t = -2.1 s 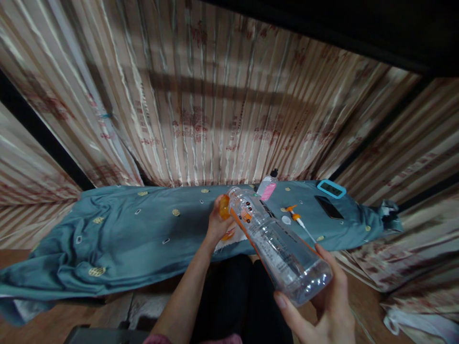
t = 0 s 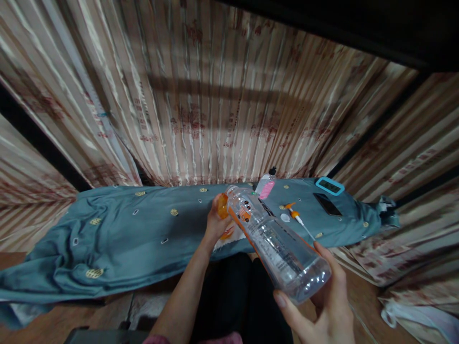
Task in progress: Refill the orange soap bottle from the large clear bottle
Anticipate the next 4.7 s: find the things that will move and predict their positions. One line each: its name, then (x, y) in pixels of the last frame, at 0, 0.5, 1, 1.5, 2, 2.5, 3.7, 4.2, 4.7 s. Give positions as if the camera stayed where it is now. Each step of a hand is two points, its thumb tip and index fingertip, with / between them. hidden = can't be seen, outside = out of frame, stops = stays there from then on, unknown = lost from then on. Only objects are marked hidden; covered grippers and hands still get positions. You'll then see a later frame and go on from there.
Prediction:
right hand: (278, 284)/(316, 245) (277, 287)/(316, 246) (277, 287)/(317, 245) (278, 287)/(317, 247) (279, 284)/(316, 246) (278, 284)/(315, 246) (282, 281)/(322, 247) (287, 277)/(324, 246) (289, 280)/(315, 253)

